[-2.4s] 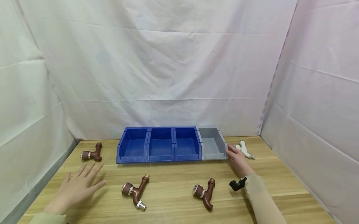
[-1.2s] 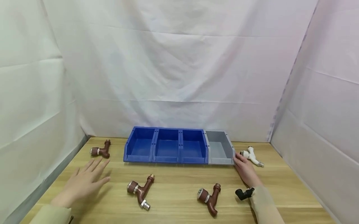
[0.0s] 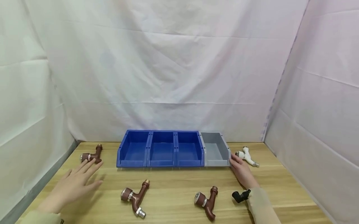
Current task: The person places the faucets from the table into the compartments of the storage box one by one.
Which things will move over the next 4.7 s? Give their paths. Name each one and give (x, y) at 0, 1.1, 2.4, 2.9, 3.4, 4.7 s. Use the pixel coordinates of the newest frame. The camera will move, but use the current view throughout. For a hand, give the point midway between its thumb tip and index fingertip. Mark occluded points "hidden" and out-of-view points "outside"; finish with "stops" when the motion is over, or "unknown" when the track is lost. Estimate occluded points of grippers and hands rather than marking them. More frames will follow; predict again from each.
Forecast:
left hand: (101, 172) (101, 168) (108, 159) (105, 156) stops

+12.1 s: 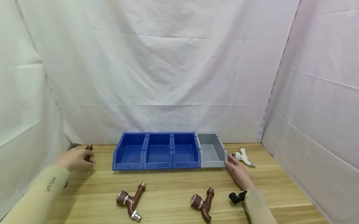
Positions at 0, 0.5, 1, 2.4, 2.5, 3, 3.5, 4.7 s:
brown faucet with chrome-trimmed knob: (85, 154) (85, 152) (84, 151) (81, 149) (81, 149) (82, 148) (83, 147) hidden

